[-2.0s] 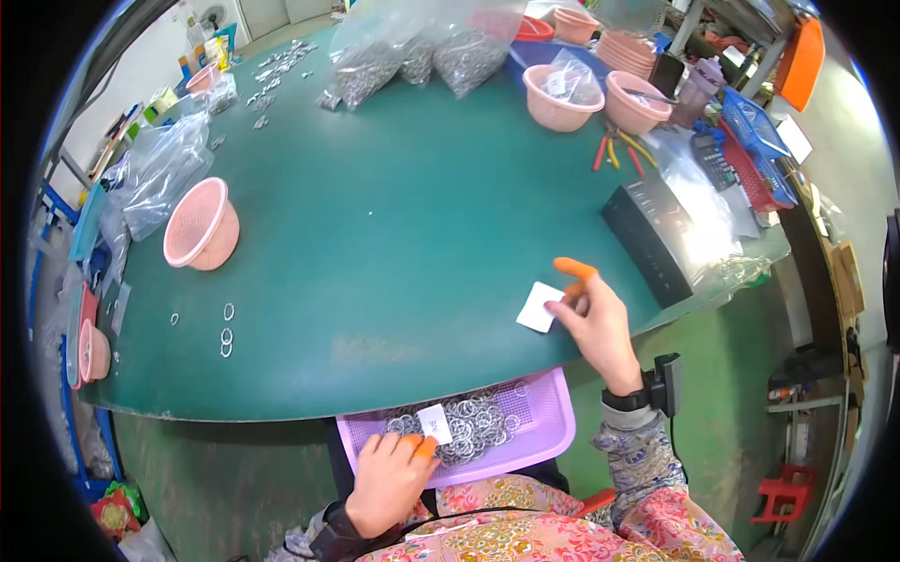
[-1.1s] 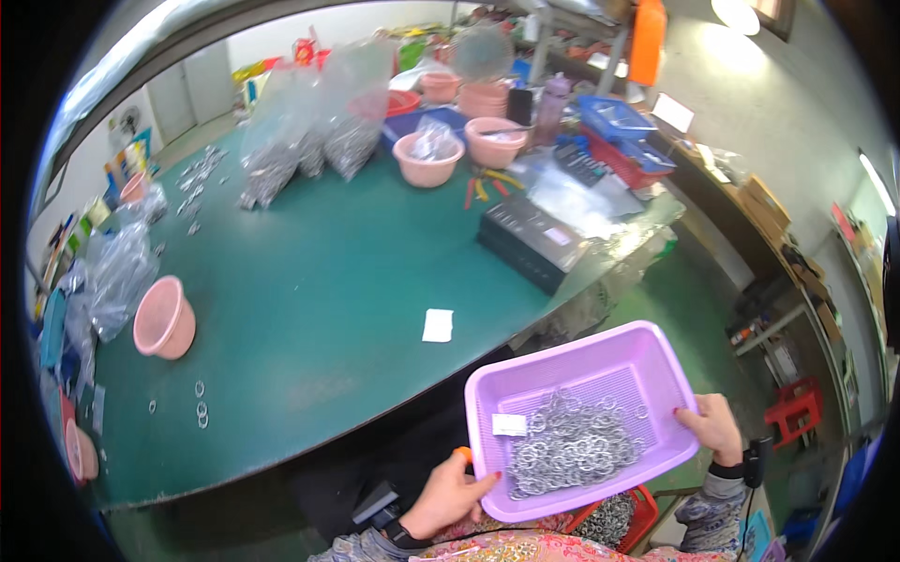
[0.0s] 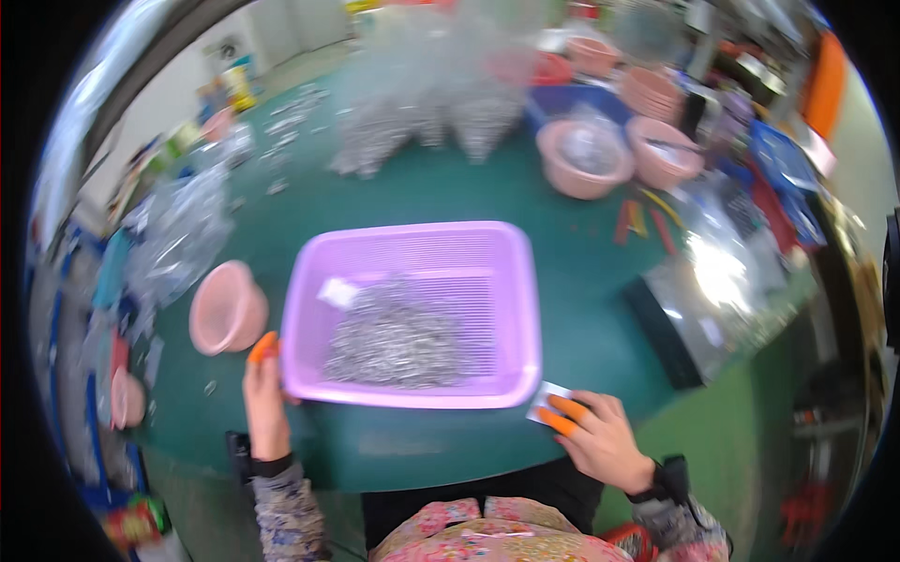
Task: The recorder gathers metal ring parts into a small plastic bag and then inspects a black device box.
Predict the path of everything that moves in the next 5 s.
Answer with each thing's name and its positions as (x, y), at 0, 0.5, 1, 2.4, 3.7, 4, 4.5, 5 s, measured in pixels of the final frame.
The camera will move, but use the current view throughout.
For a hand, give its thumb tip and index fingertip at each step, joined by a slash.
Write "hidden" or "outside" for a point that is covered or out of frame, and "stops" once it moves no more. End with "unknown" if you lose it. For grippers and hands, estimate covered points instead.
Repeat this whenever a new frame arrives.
purple plastic basket: (411, 315) (419, 310) (419, 310) (419, 310) (419, 310) (417, 312) (492, 300) (501, 317)
pile of metal rings: (395, 340) (403, 338) (403, 338) (403, 338) (403, 338) (402, 335) (466, 308) (473, 323)
blank white paper slip: (548, 402) (474, 431) (474, 431) (474, 431) (323, 413) stops
white paper label with writing: (337, 292) (350, 287) (350, 287) (350, 287) (375, 302) (456, 291) (634, 331) (642, 307)
black device box: (689, 320) (689, 320) (689, 320) (737, 331) (727, 293) stops
left hand: (268, 350)/(274, 335) (278, 416)/(249, 384) (242, 412)/(229, 396) (728, 303)/(697, 305) (330, 430)/(319, 410) (359, 382)/(372, 384) (395, 303)/(400, 309) (441, 394)/(433, 384)
right hand: (562, 440)/(546, 417) (537, 437)/(519, 414) (586, 370)/(605, 299) (755, 372)/(769, 324) (370, 299)/(382, 280) (480, 300)/(475, 290) (631, 335)/(643, 322) (707, 185)/(703, 177)

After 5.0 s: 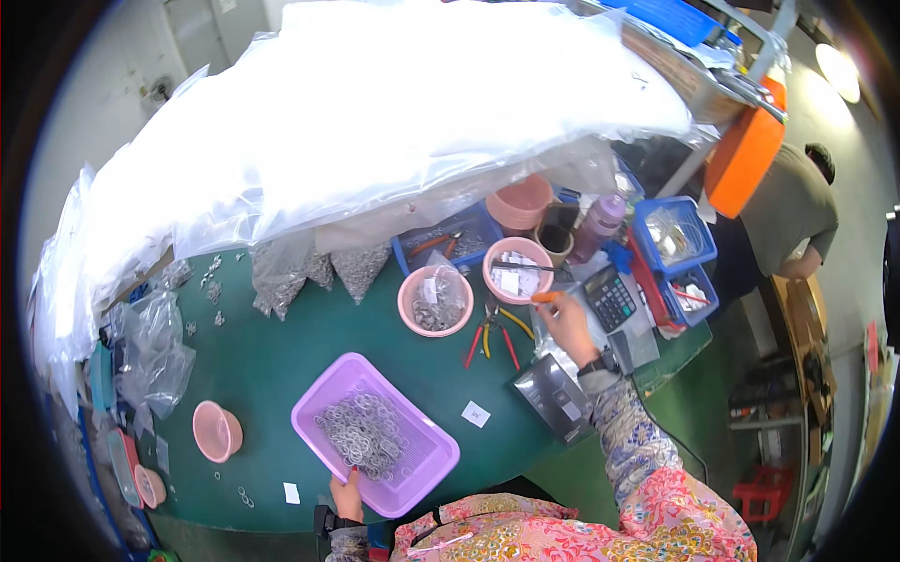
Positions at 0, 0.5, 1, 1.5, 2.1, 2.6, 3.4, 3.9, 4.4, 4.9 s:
purple plastic basket: (374, 434) (392, 448) stops
pile of metal rings: (361, 434) (385, 455) stops
small clear zip bag: hidden hidden hidden hidden (413, 405) (581, 509) (646, 526) (598, 541) (547, 536) (327, 487)
left hand: (356, 471)/(351, 464) (385, 489)/(381, 486) (375, 499)/(363, 492) (362, 540)/(354, 535) (318, 496)/(325, 471) (473, 527)/(472, 496) (598, 542)/(603, 528) (585, 536)/(571, 537) (526, 547)/(526, 546) (269, 443)/(256, 431)
right hand: (536, 310)/(534, 301) (476, 152)/(460, 128) (354, 29)/(345, 19) outside (518, 411)/(484, 396) (585, 503)/(561, 486) (697, 500)/(684, 484) (696, 457)/(697, 444) (592, 518)/(587, 507) (300, 443)/(298, 428)

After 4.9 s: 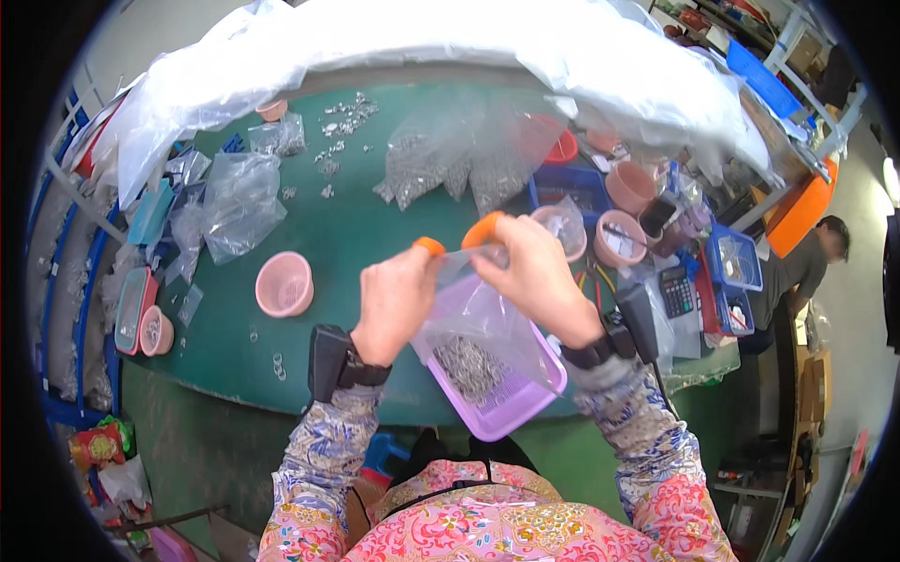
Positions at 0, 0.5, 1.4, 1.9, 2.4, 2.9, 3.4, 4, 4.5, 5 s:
purple plastic basket: (489, 360) (489, 360) (480, 356) (497, 401) (508, 395) (513, 393) (522, 386) (596, 306) (443, 246) (439, 252)
pile of metal rings: (468, 367) (468, 367) (470, 359) (476, 390) (474, 375) (464, 323) (466, 309) (465, 279) (350, 276) (341, 249)
small clear zip bag: (481, 316) (475, 238) (482, 265) (471, 305) (472, 310) (465, 306) (465, 303) (465, 260) (357, 257) (343, 238)
left hand: (435, 260)/(434, 241) (430, 264)/(419, 262) (442, 326)/(446, 305) (431, 355)/(431, 363) (425, 365)/(414, 379) (423, 353)/(406, 366) (434, 353)/(418, 369) (414, 246)/(425, 273) (312, 284)/(324, 301) (334, 326)/(340, 332)
right hand: (486, 259)/(495, 243) (515, 263)/(522, 268) (513, 326)/(519, 311) (516, 343)/(528, 352) (515, 356)/(531, 359) (515, 356)/(530, 365) (526, 358)/(540, 367) (615, 315)/(616, 318) (478, 272)/(490, 280) (544, 381)/(552, 354)

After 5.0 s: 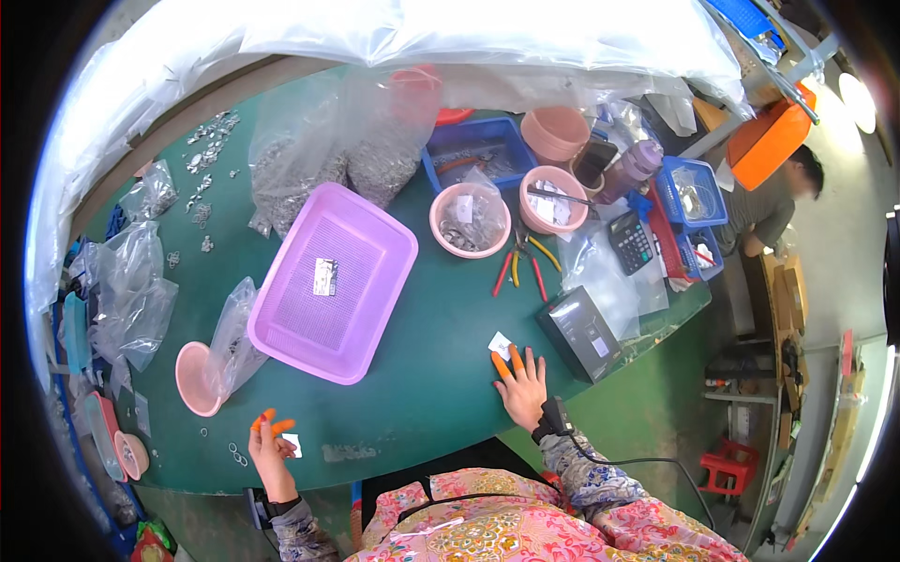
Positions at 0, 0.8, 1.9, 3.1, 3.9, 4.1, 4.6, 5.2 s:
white paper label with writing: (501, 346) (498, 339) hidden hidden hidden hidden hidden (233, 319)
black device box: (579, 333) (579, 333) (579, 333) (579, 333) (616, 358) (609, 374) (464, 362) (482, 392)
red-handled cutters: (519, 267) (519, 267) (519, 267) (519, 267) (519, 267) (519, 267) (506, 265) (549, 302)
left hand: (256, 417)/(267, 413) (227, 347)/(207, 327) (176, 314)/(165, 299) (202, 408)/(203, 395) (583, 387)/(607, 329) (578, 403)/(580, 347) (490, 397)/(411, 362) (502, 426)/(449, 372)
right hand: (496, 383)/(496, 354) (495, 385)/(496, 349) (407, 330)/(408, 304) (445, 353)/(463, 320) (593, 390)/(617, 345) (590, 405)/(593, 357) (512, 274)/(530, 263) (571, 313)/(556, 291)

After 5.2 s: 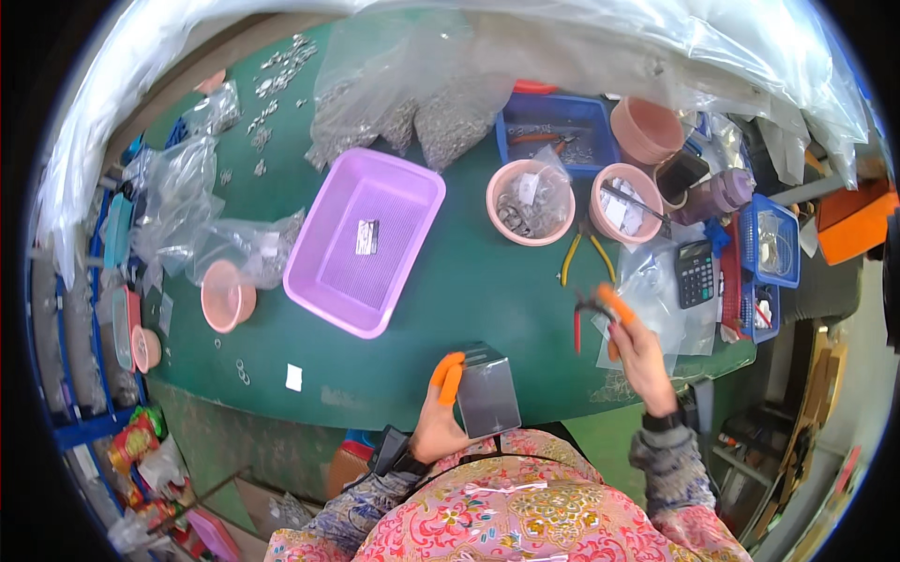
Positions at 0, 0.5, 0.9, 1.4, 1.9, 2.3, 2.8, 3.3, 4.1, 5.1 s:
black device box: (485, 392) (521, 373) (509, 371) (493, 362) (517, 378) (525, 372) (510, 383) (470, 389) (546, 372) (545, 408)
red-handled cutters: (591, 315) (588, 404) (567, 407) (540, 397) (603, 339) (572, 330) (566, 339) stops
clear shrink-wrap film: hidden hidden hidden hidden hidden hidden hidden (451, 380) (474, 348) (526, 387)
left hand: (499, 427)/(463, 357) (539, 403)/(496, 346) (529, 400)/(479, 347) (521, 394)/(472, 347) (535, 410)/(483, 354) (546, 408)/(482, 343) (520, 396)/(475, 367) (443, 388)/(422, 371) (431, 346)/(441, 341) (531, 407)/(506, 376)
right hand: (611, 333)/(603, 304) (601, 397)/(601, 394) (587, 398)/(575, 384) (565, 389)/(555, 386) (619, 330)/(610, 309) (573, 340)/(573, 317) (522, 427)/(529, 334) (477, 427)/(489, 353) (566, 405)/(565, 340) (541, 381)/(535, 358)

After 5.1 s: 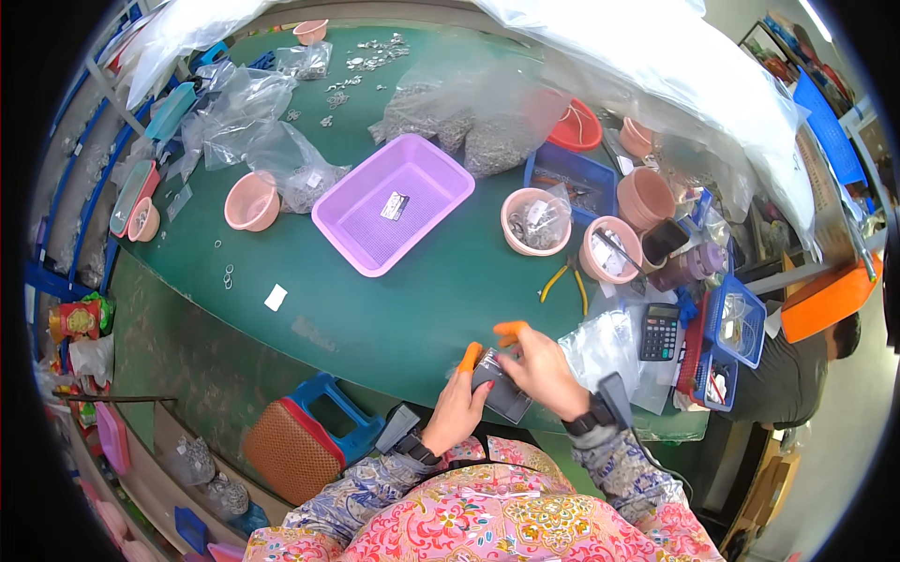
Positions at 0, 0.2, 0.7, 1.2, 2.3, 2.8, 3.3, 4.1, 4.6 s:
clear shrink-wrap film: (489, 360) (494, 359) (516, 346) hidden hidden hidden hidden hidden hidden
left hand: (487, 383)/(474, 346) (489, 382)/(474, 345) (496, 388)/(479, 346) (492, 375)/(491, 344) (490, 408)/(501, 366) (498, 413)/(517, 379) (496, 422)/(502, 361) (503, 431)/(525, 370) (497, 431)/(522, 373)
right hand: (505, 356)/(505, 332) (508, 366)/(512, 352) (534, 344)/(539, 345) (533, 418)/(530, 392) (523, 432)/(552, 375) (506, 416)/(524, 354) (515, 398)/(520, 368) (511, 400)/(519, 383) (506, 399)/(522, 383)

